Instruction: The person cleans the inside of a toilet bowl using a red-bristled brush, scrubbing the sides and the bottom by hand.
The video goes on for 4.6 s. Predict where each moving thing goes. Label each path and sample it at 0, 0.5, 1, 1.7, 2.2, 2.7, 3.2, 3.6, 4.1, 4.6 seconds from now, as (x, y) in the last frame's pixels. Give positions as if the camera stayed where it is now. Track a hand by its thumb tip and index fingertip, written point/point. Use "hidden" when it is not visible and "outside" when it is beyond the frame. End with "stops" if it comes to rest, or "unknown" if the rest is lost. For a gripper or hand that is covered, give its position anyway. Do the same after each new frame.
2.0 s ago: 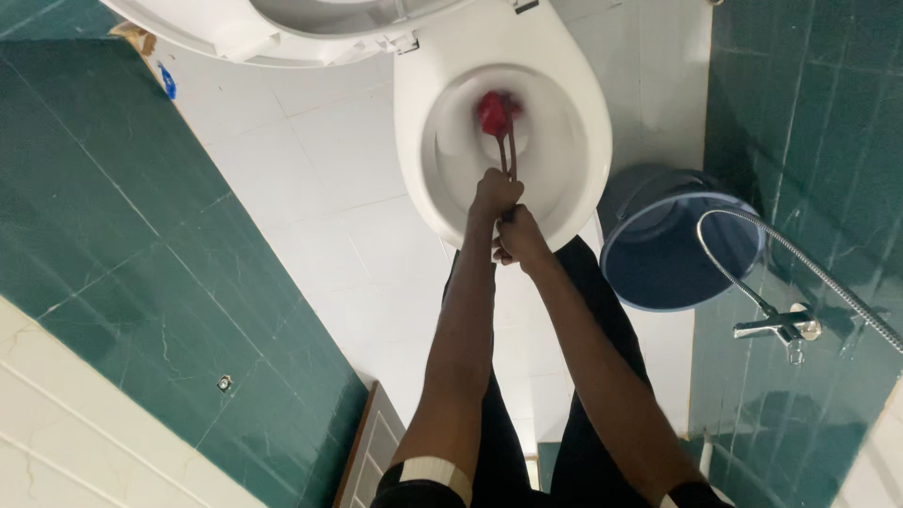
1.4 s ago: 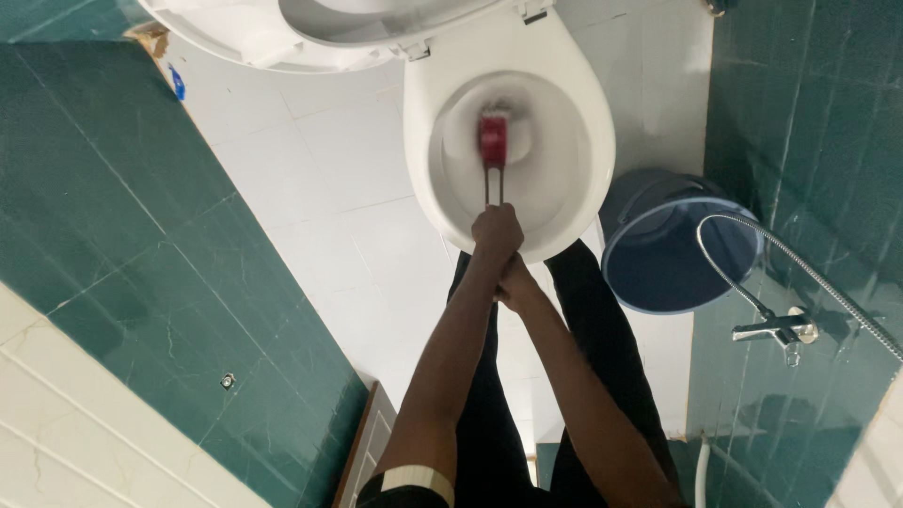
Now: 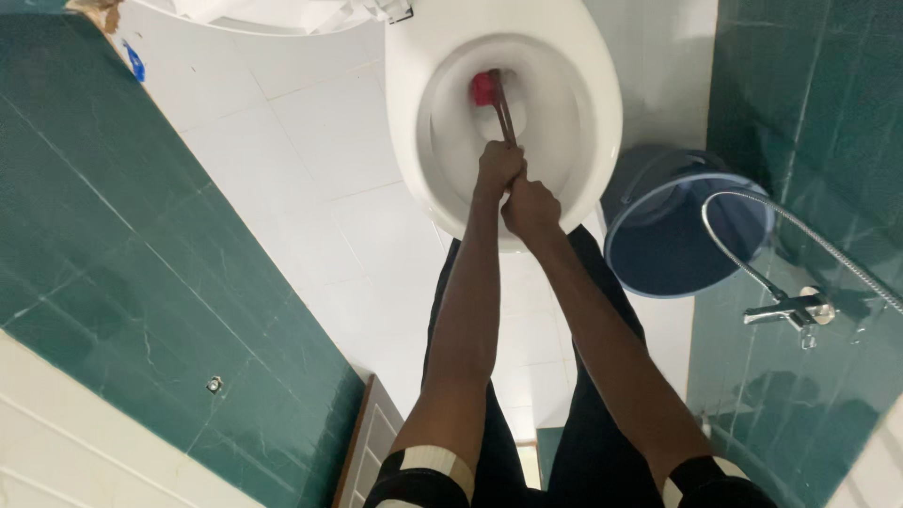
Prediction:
red-bristled toilet brush: (504, 120) (521, 183) (455, 178) (576, 183) (482, 204) (582, 171) (475, 166) (586, 194) (587, 163) (526, 92)
left hand: (521, 150)/(517, 157) (545, 222)/(534, 217) (480, 238)/(439, 196) (597, 222)/(590, 224) (525, 257)/(491, 240) (603, 214)/(593, 219) (516, 208)/(481, 197) (598, 234)/(589, 237) (610, 209)/(611, 206) (543, 123)/(560, 105)
right hand: (512, 202)/(516, 185) (525, 265)/(538, 235) (460, 318)/(458, 304) (578, 290)/(571, 280) (512, 330)/(515, 289) (584, 320)/(600, 271) (518, 305)/(514, 245) (602, 340)/(610, 280) (604, 310)/(621, 251) (531, 219)/(543, 178)

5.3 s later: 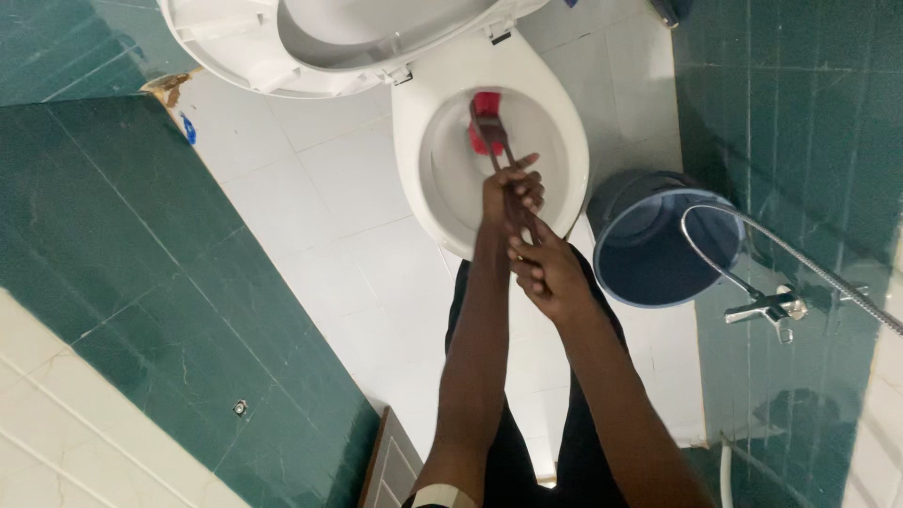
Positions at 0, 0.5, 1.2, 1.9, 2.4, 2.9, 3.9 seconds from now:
red-bristled toilet brush: (501, 159) (507, 261) (488, 265) (558, 280) (477, 246) (543, 274) (570, 253)
left hand: (524, 175)/(539, 162) (536, 297)/(494, 273) (504, 304)/(471, 281) (569, 313)/(546, 304) (484, 290)/(464, 268) (547, 311)/(529, 307) (599, 290)/(593, 297)
right hand: (516, 246)/(516, 217) (537, 369)/(536, 349) (487, 355)/(491, 361) (555, 372)/(552, 354) (470, 328)/(467, 350) (523, 361)/(519, 349) (591, 355)/(594, 311)

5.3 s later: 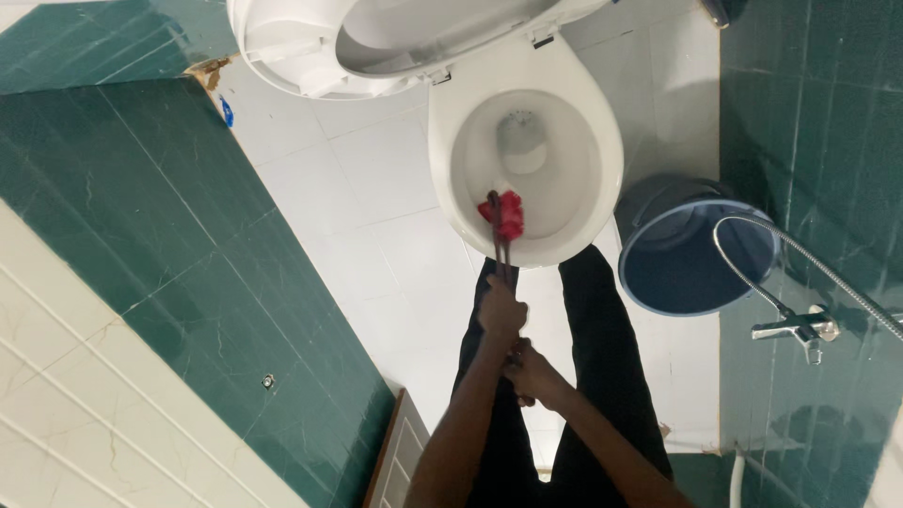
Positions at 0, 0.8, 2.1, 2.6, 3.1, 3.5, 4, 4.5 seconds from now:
red-bristled toilet brush: (502, 258) (530, 259) (539, 183) (519, 161) (546, 176) (549, 179) (542, 402) (557, 458)
left hand: (520, 301)/(493, 280) (539, 295)/(520, 283) (554, 214)/(547, 224) (538, 203)/(528, 197) (561, 218)/(555, 225) (561, 206)/(557, 222) (571, 399)/(563, 410) (561, 451)/(557, 460)
right hand: (503, 366)/(515, 343) (524, 332)/(518, 342) (544, 252)/(556, 221) (527, 223)/(526, 227) (546, 254)/(564, 231) (549, 249)/(558, 226) (552, 434)/(550, 423) outside/(580, 472)

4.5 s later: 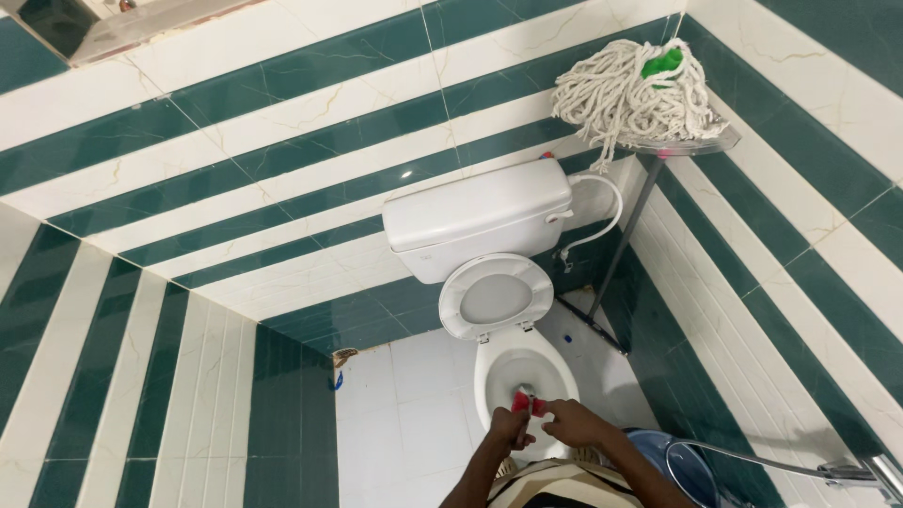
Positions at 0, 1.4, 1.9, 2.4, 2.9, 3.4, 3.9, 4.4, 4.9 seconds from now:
red-bristled toilet brush: (526, 408) (525, 348) (526, 320) (529, 314) (522, 316) (512, 322) (507, 329) (494, 312) (521, 325)
left hand: (529, 410)/(529, 421) (525, 347)/(525, 362) (525, 323)/(530, 338) (530, 320)/(533, 332) (526, 326)/(522, 331) (522, 359)/(512, 356) (522, 344)/(511, 341) (509, 341)/(490, 331) (535, 347)/(533, 357)
right hand: (544, 427)/(539, 411) (579, 312)/(576, 301) (601, 167)/(595, 167) (585, 109)/(575, 124) (560, 160)/(554, 168) (504, 339)/(505, 345) (511, 361)/(510, 366) (506, 354)/(505, 362) (524, 371)/(526, 360)

